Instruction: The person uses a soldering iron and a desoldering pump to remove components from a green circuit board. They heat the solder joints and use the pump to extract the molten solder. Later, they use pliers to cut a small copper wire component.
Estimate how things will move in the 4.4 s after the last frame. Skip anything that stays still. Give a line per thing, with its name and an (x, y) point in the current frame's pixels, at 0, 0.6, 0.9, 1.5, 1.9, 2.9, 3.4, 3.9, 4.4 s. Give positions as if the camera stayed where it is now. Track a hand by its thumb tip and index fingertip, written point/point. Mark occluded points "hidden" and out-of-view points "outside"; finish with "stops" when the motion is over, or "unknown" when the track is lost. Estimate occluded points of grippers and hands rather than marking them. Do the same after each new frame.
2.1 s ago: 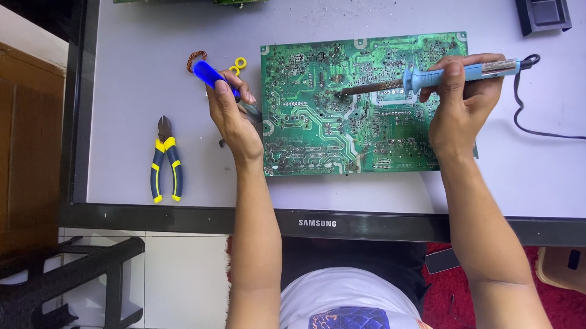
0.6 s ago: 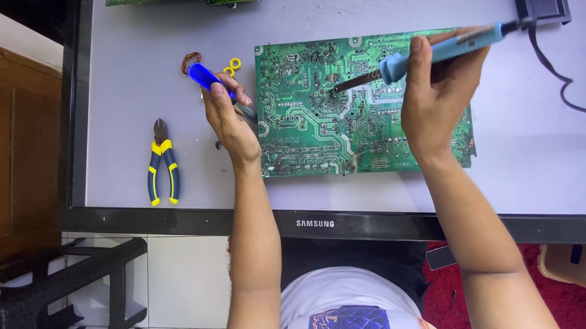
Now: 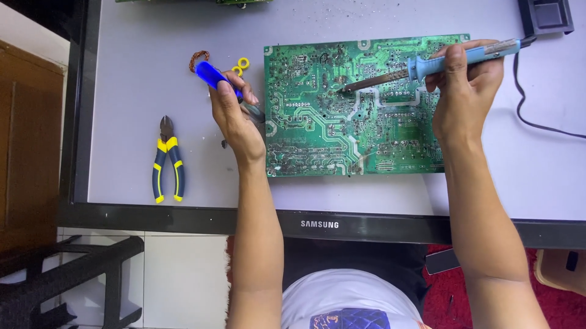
light blue soldering iron: (437, 65) (435, 66) (436, 68) (435, 66) (435, 66) (436, 67) (436, 70) (444, 72) (449, 71)
blue and silver desoldering pump: (231, 92) (229, 92) (222, 92) (223, 89) (228, 88) (284, 60) (297, 71) (300, 71) (315, 76)
left hand: (222, 86)/(241, 86) (235, 83)/(237, 78) (225, 84)/(220, 77) (232, 82)/(224, 71) (235, 82)/(231, 72) (294, 56)/(289, 46) (312, 73)/(303, 60) (312, 73)/(303, 59) (325, 74)/(326, 68)
right hand: (456, 44)/(458, 51) (443, 50)/(457, 50) (444, 60)/(457, 54) (451, 46)/(459, 53) (445, 49)/(460, 52) (440, 54)/(452, 55) (445, 53)/(455, 58) (456, 53)/(466, 58) (463, 49)/(472, 55)

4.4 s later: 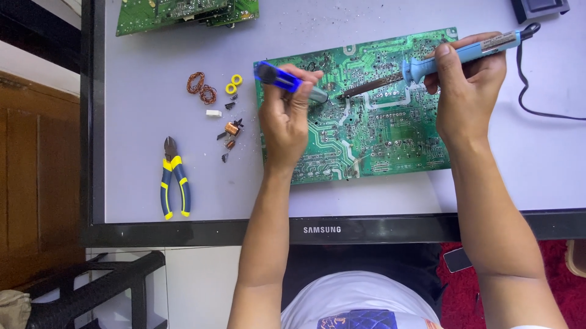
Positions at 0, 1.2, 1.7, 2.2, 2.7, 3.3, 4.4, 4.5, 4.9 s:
light blue soldering iron: (433, 66) (424, 74) (402, 103) (394, 111) (406, 103) (423, 81) (423, 70) stops
blue and silver desoldering pump: (296, 86) (212, 87) (212, 87) (212, 87) (211, 88) (209, 87) stops
left hand: (305, 83)/(305, 77) (217, 79)/(209, 74) (217, 79)/(209, 74) (219, 80)/(209, 75) (218, 80)/(208, 74) (217, 79)/(207, 73) (215, 80)/(208, 76) (213, 80)/(205, 77) (212, 80)/(203, 74)
right hand: (444, 44)/(455, 48) (429, 60)/(446, 59) (399, 100)/(420, 92) (392, 101)/(410, 103) (405, 90)/(429, 89) (437, 60)/(447, 65) (436, 50)/(444, 60) (435, 50)/(441, 59) (437, 51)/(445, 55)

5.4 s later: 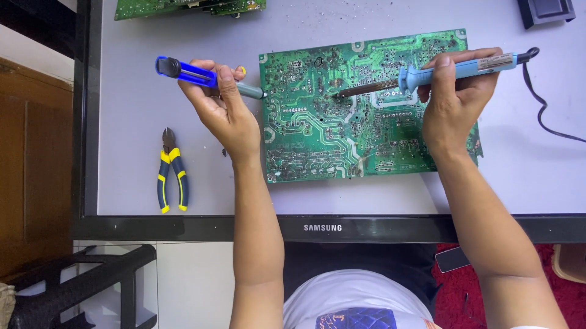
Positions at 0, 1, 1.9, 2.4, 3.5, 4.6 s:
light blue soldering iron: (430, 76) (414, 67) (411, 64) stops
right hand: (447, 55)/(454, 59) (425, 52)/(435, 52) (428, 50)/(430, 52) (425, 52)/(427, 54) (428, 52)/(433, 54) (428, 50)/(434, 51)

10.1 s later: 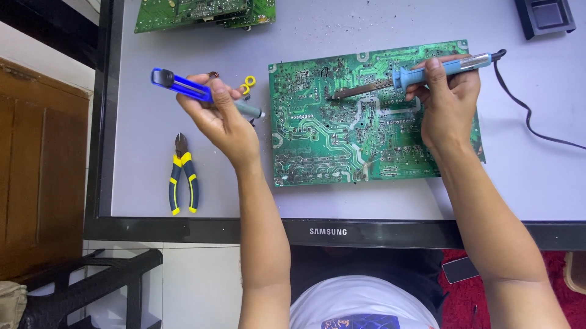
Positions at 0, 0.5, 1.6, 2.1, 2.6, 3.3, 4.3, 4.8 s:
light blue soldering iron: (417, 76) (417, 75) (416, 76) (415, 76) (411, 73) (401, 62) (378, 62) (384, 68)
blue and silver desoldering pump: (211, 96) (204, 104) (216, 98) (209, 101) (213, 98) (223, 95) (267, 82) (227, 95)
left hand: (212, 86)/(208, 83) (205, 93)/(202, 91) (220, 94)/(212, 87) (209, 95)/(203, 89) (211, 94)/(207, 88) (222, 91)/(218, 86) (274, 79)/(269, 71) (222, 98)/(228, 83)
right hand: (431, 58)/(434, 64) (431, 57)/(433, 64) (430, 58)/(435, 64) (423, 60)/(434, 63) (413, 57)/(429, 59) (394, 48)/(413, 48) (363, 55)/(381, 56) (368, 59)/(385, 57)

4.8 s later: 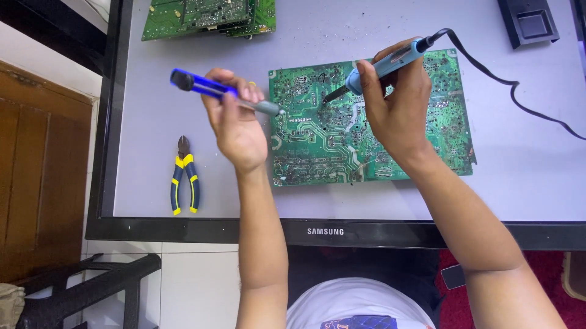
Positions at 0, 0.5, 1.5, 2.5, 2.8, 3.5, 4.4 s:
light blue soldering iron: (376, 70) (379, 73) (404, 74) (412, 73) (416, 72) (422, 77) outside
blue and silver desoldering pump: (230, 94) (253, 114) (261, 80) (282, 85) (289, 84) (227, 128) (261, 158)
left hand: (226, 97)/(231, 84) (234, 107)/(260, 115) (267, 77)/(259, 66) (289, 83)/(282, 71) (296, 83)/(290, 72) (233, 112)/(225, 101) (265, 157)/(259, 142)
right hand: (362, 62)/(378, 61) (366, 63)/(380, 61) (418, 55)/(427, 62) (426, 53)/(433, 61) (430, 51)/(437, 59) (441, 55)/(446, 62) outside

